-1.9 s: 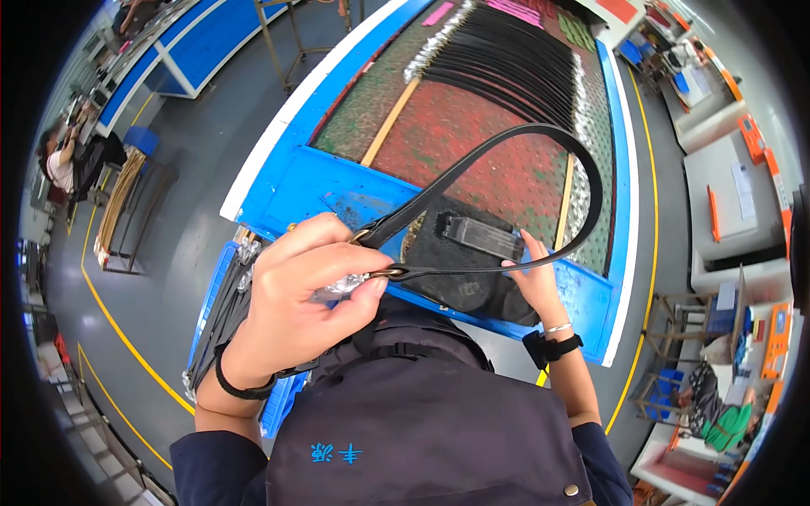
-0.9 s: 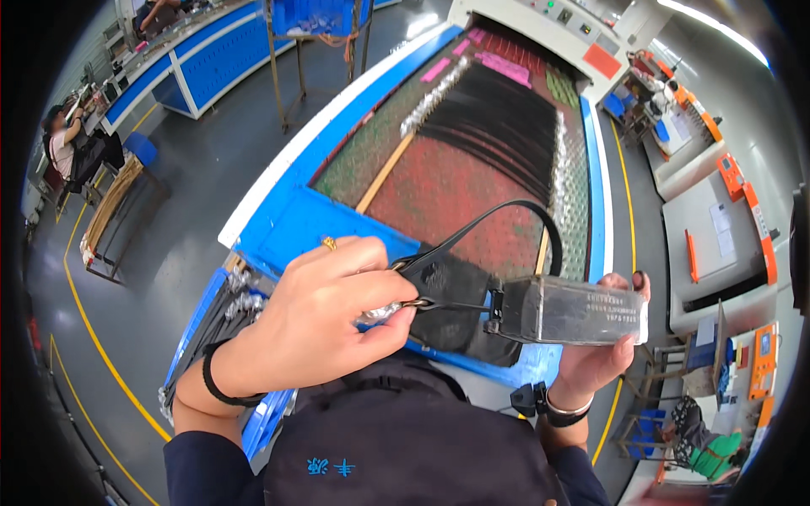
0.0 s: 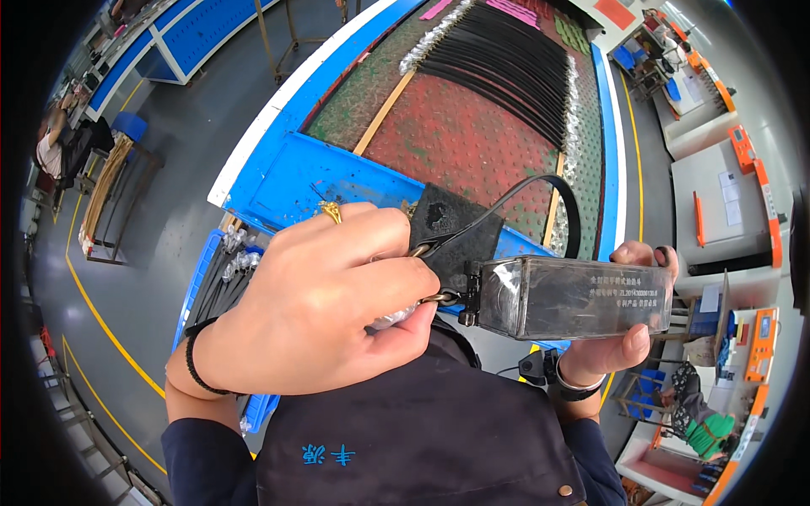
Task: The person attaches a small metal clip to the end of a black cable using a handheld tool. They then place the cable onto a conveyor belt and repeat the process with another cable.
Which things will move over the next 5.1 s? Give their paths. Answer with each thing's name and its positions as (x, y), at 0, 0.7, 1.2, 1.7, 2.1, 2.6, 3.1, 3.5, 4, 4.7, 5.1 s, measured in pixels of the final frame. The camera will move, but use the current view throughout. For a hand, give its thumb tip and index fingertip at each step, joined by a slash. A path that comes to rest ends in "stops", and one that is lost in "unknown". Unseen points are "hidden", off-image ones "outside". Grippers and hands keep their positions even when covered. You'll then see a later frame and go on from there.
black leather strap with wrapped metal clips: (564, 188) (610, 178) (613, 184) (561, 138) (469, 76) (534, 96) (620, 95) (615, 86) (627, 115) (561, 176) (581, 207)
clear rectangular applicator tool with black tip: (570, 299) (594, 308) (584, 301) (649, 274) (484, 217) stops
left hand: (397, 304)/(419, 292) (387, 317)/(425, 301) (391, 314)/(427, 301) (357, 251)/(349, 238) (288, 201)/(287, 200) (375, 239)/(363, 229) (440, 303)/(460, 291) (438, 304)/(451, 302) (437, 308)/(451, 305) (411, 269)/(400, 261) (434, 307)/(420, 290)
right hand: (647, 329)/(657, 232) (666, 323)/(659, 234) (653, 313)/(649, 228) (678, 292)/(674, 244) (507, 228)/(520, 209) (486, 305)/(490, 299) (475, 367)/(484, 318) (472, 376)/(479, 325) (489, 387)/(493, 327) (529, 302)/(531, 287) (498, 355)/(494, 314)

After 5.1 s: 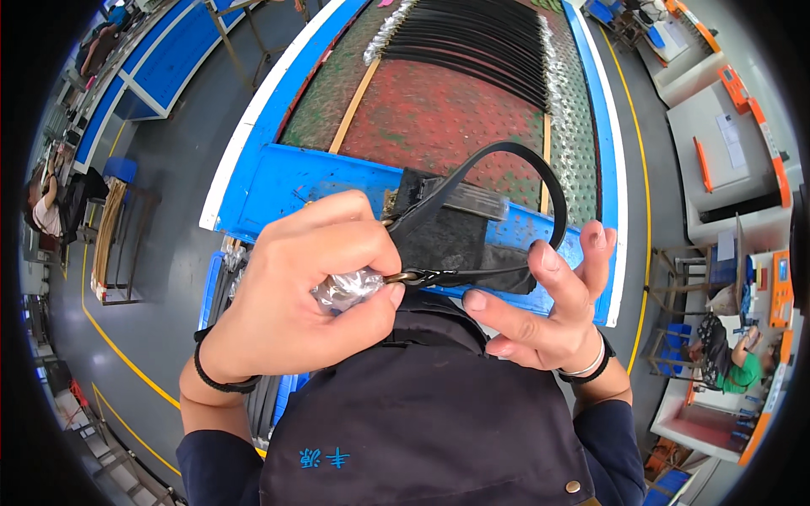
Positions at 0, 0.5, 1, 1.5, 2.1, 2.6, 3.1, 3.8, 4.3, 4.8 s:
black leather strap with wrapped metal clips: (542, 164) (527, 150) (538, 149) (573, 159) (574, 159) (573, 154) (585, 112) (663, 177) (589, 158) (545, 142)
left hand: (389, 302)/(369, 286) (354, 280)/(344, 270) (364, 273)/(355, 261) (377, 310)/(379, 288) (388, 318)/(390, 299) (385, 314)/(386, 296) (363, 308)/(365, 291) (365, 342)/(360, 323) (346, 299)/(357, 281) (313, 291)/(319, 273)
right hand: (482, 342)/(466, 300) (587, 288)/(571, 256) (482, 278)/(484, 263) (536, 335)/(517, 279) (493, 346)/(471, 288) (504, 335)/(477, 278) (550, 273)/(553, 244) (498, 287)/(505, 280) (485, 389)/(478, 306) (435, 346)/(433, 272)

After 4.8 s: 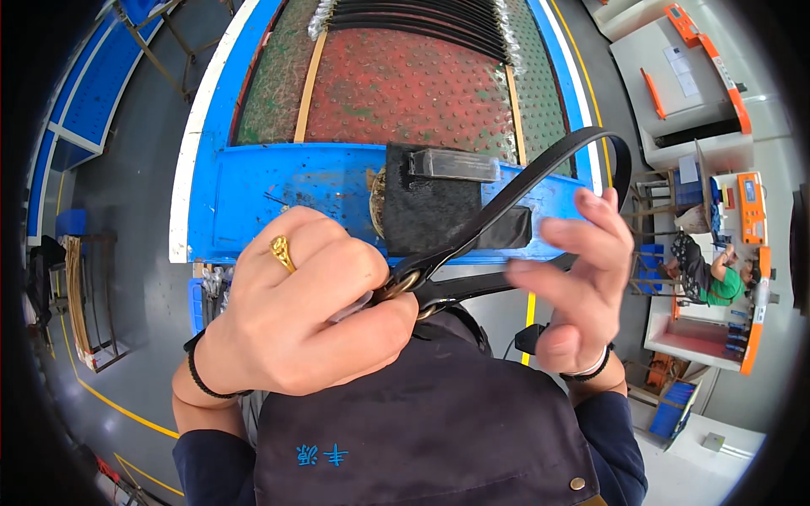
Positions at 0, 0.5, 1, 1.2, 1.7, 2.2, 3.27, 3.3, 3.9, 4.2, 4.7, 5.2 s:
black leather strap with wrapped metal clips: (615, 138) (484, 48) (516, 2) outside outside outside outside outside (507, 28) (491, 34) (464, 43) (440, 45)
left hand: (376, 322)/(392, 305) (324, 210)/(313, 211) (340, 166)/(332, 172) (351, 160)/(342, 166) (387, 135)/(385, 139) (436, 133)/(426, 106) (283, 103)/(295, 92) (277, 102)/(290, 91) (261, 39)/(264, 29) (272, 27)/(272, 22) (284, 48)/(281, 46) (307, 58)/(301, 59)
right hand: (560, 349)/(511, 271) (486, 251)/(493, 233) (491, 245)/(492, 239) (484, 254)/(492, 236) (526, 211)/(534, 212) (440, 118)/(439, 133) (581, 143)/(582, 154) (583, 144)/(584, 155) (619, 141)/(619, 139) (601, 137)/(599, 133) (568, 132)/(567, 132) (537, 114)/(537, 115)

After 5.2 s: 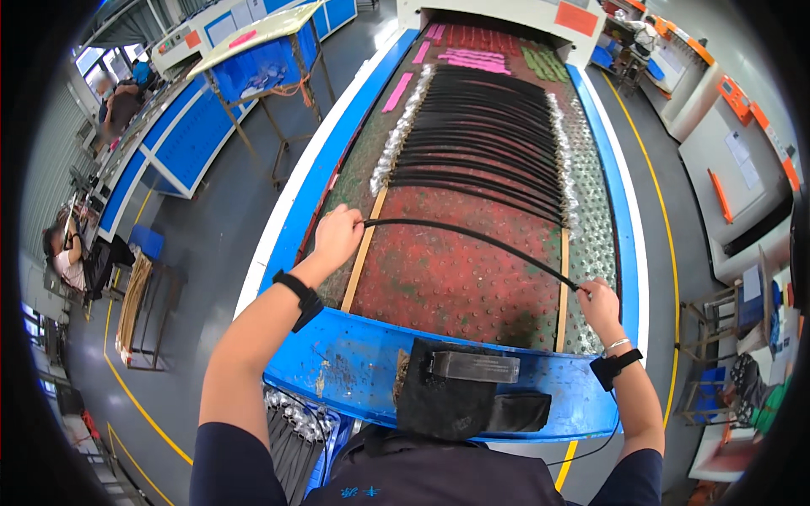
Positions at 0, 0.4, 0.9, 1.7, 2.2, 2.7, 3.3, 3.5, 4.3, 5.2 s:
black leather strap with wrapped metal clips: (478, 235) (479, 206) (478, 197) stops
left hand: (360, 226)/(356, 225) (376, 200)/(374, 200) (375, 193)/(373, 193) (380, 195)/(378, 194) (373, 194)/(370, 195) (382, 202)/(372, 185) (220, 343)/(214, 337) (275, 409)/(269, 403) (287, 412)/(281, 411) (165, 475)/(160, 474)
right hand: (583, 292)/(583, 291) (572, 256)/(573, 256) (567, 245)/(568, 246) (569, 239)/(570, 237) (568, 235)/(569, 232) (586, 242)/(588, 235) (582, 322)/(584, 317) (573, 347)/(578, 347) (493, 392)/(498, 397) (503, 360)/(506, 356)

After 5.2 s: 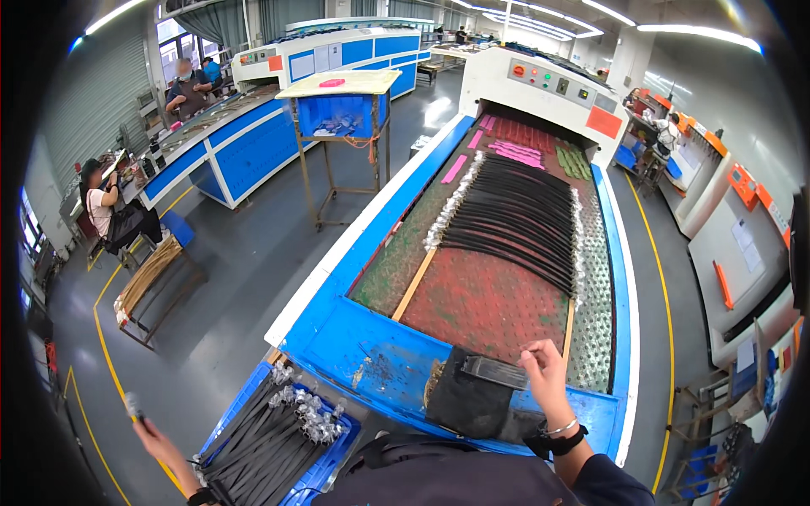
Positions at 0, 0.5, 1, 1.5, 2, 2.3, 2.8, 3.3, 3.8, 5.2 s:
black leather strap with wrapped metal clips: (172, 472) (164, 487) (306, 450) (464, 448) (447, 438) (459, 424) (453, 406) (449, 394) (447, 387) (446, 381)
right hand: (525, 354)/(528, 352) (519, 345)/(516, 347) (529, 378)/(529, 371) (475, 457)/(472, 444) (538, 410)/(541, 407) (573, 383)/(575, 385) (595, 370)/(592, 378) (589, 370)/(586, 378) (586, 371)/(583, 378) (580, 372)/(577, 379)

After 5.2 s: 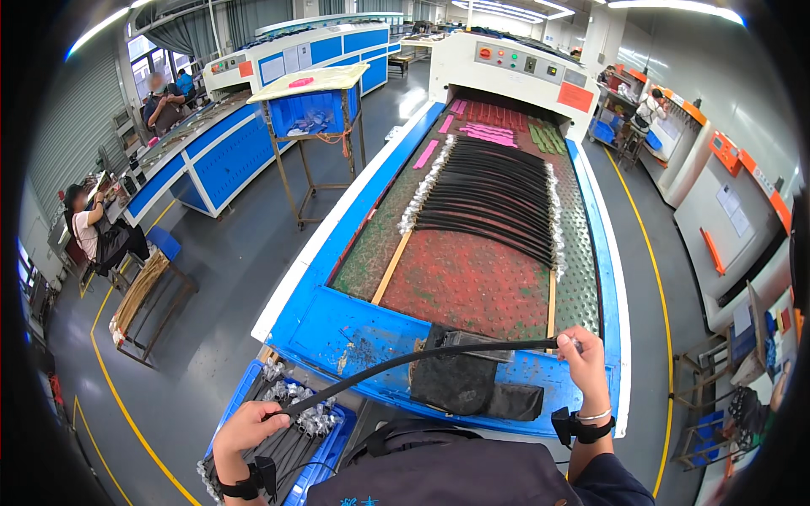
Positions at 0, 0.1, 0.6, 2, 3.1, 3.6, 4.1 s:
black leather strap with wrapped metal clips: (421, 354) (421, 355) (420, 343) (492, 372) (443, 394) (451, 423) (434, 418)
left hand: (287, 420)/(284, 429) (287, 420)/(284, 429) (286, 411)/(283, 418) (316, 329)/(318, 327) (430, 379)/(433, 390) (437, 417)/(451, 402) (408, 427)/(405, 415)
right hand: (560, 337)/(559, 345) (560, 338)/(558, 346) (573, 330)/(570, 341) (606, 293)/(583, 290) (450, 406)/(448, 381) (443, 407)/(437, 406) (449, 434)/(441, 408)

